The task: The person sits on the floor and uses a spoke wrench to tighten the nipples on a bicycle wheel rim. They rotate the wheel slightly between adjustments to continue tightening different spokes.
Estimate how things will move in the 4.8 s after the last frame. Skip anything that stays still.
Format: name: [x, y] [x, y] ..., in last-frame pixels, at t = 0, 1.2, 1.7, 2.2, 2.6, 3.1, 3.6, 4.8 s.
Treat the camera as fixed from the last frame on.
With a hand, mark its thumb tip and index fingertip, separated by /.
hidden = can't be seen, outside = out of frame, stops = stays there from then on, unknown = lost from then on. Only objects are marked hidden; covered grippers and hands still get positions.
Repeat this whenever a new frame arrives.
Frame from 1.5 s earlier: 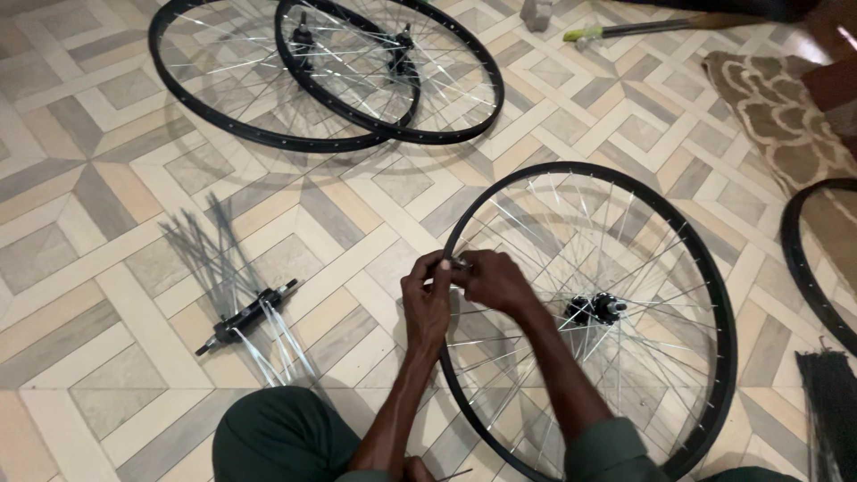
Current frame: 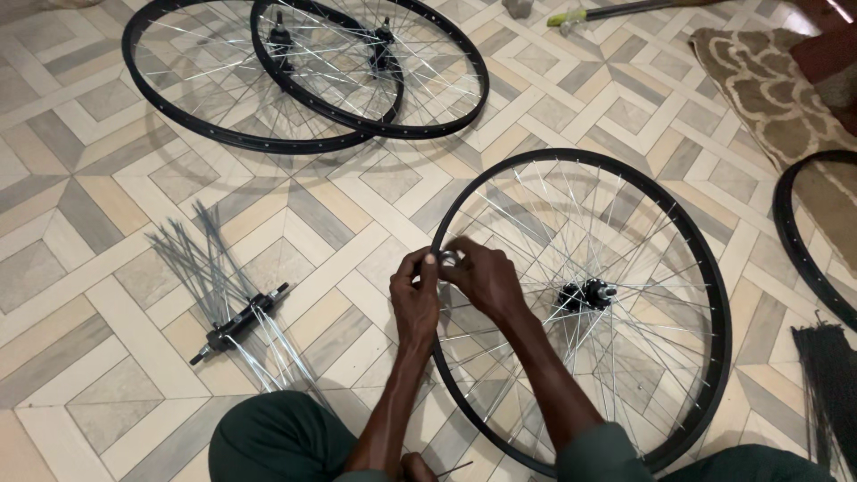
round silver spoke wrench: [450, 260] [448, 265] [452, 262] [447, 283] [451, 270] [450, 260] [450, 256] [455, 254]
right hand: [438, 269]/[450, 252] [437, 272]/[452, 263] [444, 265]/[458, 257] [448, 293]/[443, 268] [444, 269]/[458, 266] [445, 264]/[460, 258] [444, 272]/[456, 251] [444, 266]/[462, 248]

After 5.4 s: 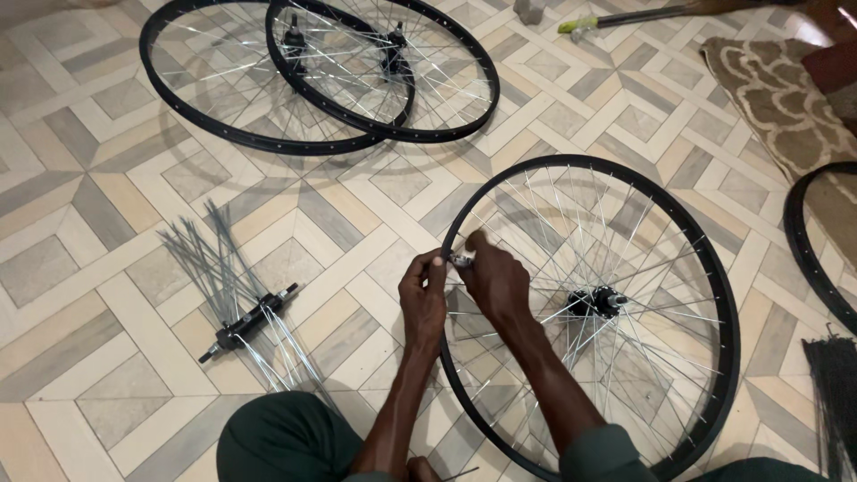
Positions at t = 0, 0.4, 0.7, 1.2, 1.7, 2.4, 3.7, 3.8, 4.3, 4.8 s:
round silver spoke wrench: [462, 258] [463, 262] [455, 261] [459, 259] [451, 283] [458, 250] stops
right hand: [457, 265]/[474, 252] [454, 262]/[466, 261] [456, 261]/[467, 260] [451, 273]/[463, 261] [454, 291]/[447, 267] [453, 262]/[463, 244] [454, 267]/[464, 247] [456, 261]/[464, 248] [454, 261]/[465, 248] [458, 263]/[464, 259]

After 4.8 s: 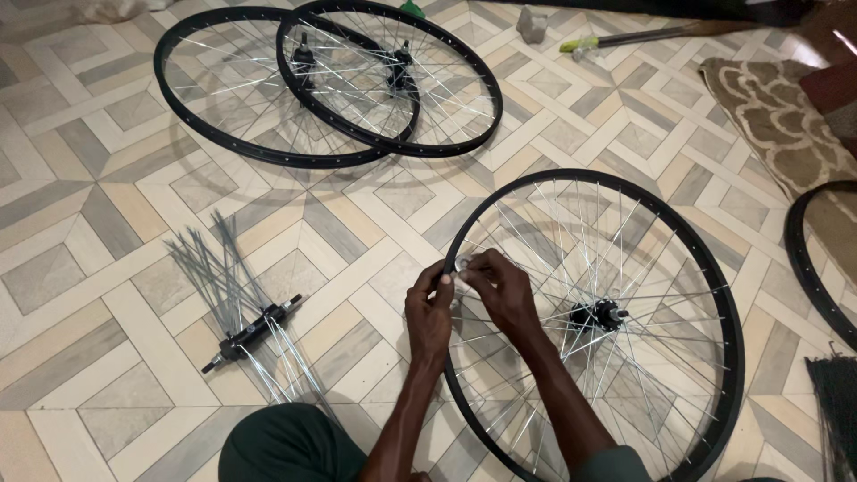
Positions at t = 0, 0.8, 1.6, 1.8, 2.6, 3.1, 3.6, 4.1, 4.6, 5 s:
right hand: [461, 273]/[467, 269] [452, 273]/[471, 259] [465, 262]/[476, 270] [467, 272]/[485, 263] [453, 281]/[471, 263] [454, 277]/[466, 263] [455, 271]/[464, 265] [458, 272]/[469, 263] [456, 277]/[472, 270] [456, 280]/[465, 262]

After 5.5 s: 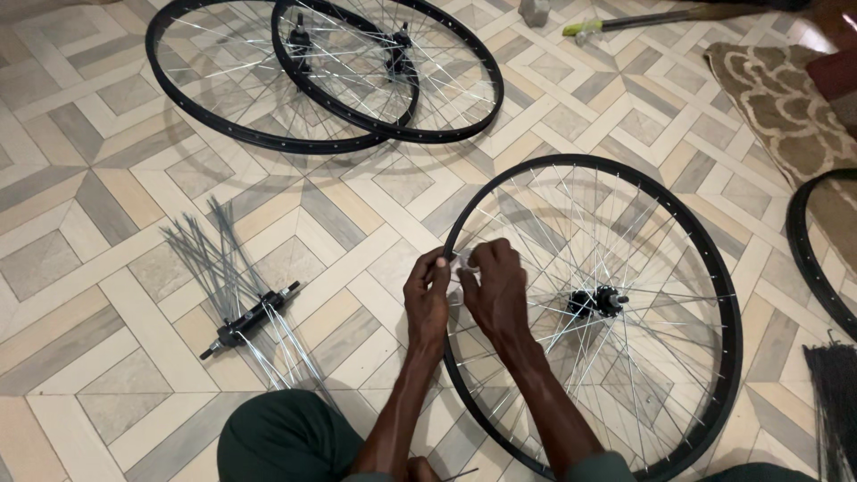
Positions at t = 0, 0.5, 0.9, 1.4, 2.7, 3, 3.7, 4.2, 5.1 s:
round silver spoke wrench: [466, 260] [457, 280] stops
right hand: [462, 273]/[472, 262] [465, 290]/[453, 273] [465, 284]/[465, 271] [452, 298]/[458, 283] [450, 289]/[458, 280] [455, 285]/[463, 279] [450, 289]/[455, 282] [452, 293]/[464, 289] [458, 280]/[468, 274]

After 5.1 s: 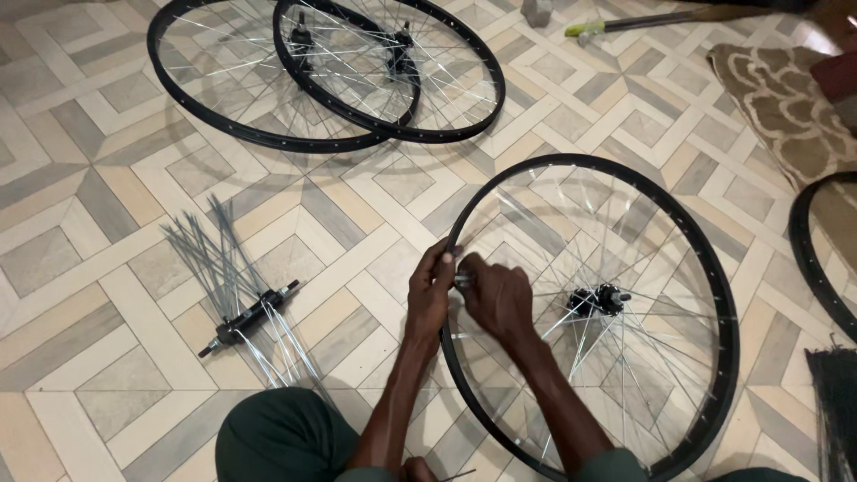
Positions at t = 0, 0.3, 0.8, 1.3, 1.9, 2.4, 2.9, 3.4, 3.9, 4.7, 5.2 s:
round silver spoke wrench: [463, 278] [461, 261] [467, 258] [464, 263] [461, 268] [462, 263] [462, 269] [459, 266] [469, 260] [463, 260] [479, 261]
left hand: [449, 256]/[454, 241] [445, 258]/[451, 250] [446, 258]/[452, 266] [444, 258]/[451, 268] [441, 259]/[449, 269] [446, 259]/[452, 262] [442, 262]/[449, 266] [443, 262]/[450, 269] [449, 259]/[454, 261] stops
right hand: [460, 276]/[469, 270] [458, 269]/[468, 260] [459, 266]/[482, 245] [462, 274]/[477, 255] [452, 278]/[467, 268] [456, 279]/[467, 258] [456, 270]/[466, 263] [461, 272]/[474, 263] [458, 271]/[477, 253] [460, 267]/[472, 266] [470, 271]/[480, 254]

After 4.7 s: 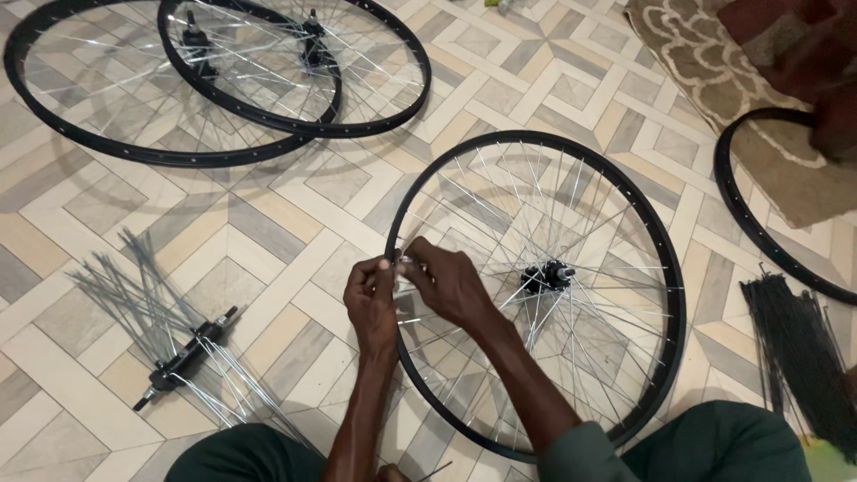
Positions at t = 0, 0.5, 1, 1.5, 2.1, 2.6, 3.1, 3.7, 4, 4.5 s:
round silver spoke wrench: [404, 261] [419, 261] [407, 264] [421, 288] [406, 263] stops
right hand: [402, 269]/[415, 266] [411, 273]/[419, 253] [400, 274]/[412, 266] [418, 301]/[419, 273] [397, 271]/[404, 258] [401, 277]/[413, 259] [402, 282]/[410, 256] [405, 271]/[411, 257] [402, 272]/[411, 264] [407, 266]/[414, 259]

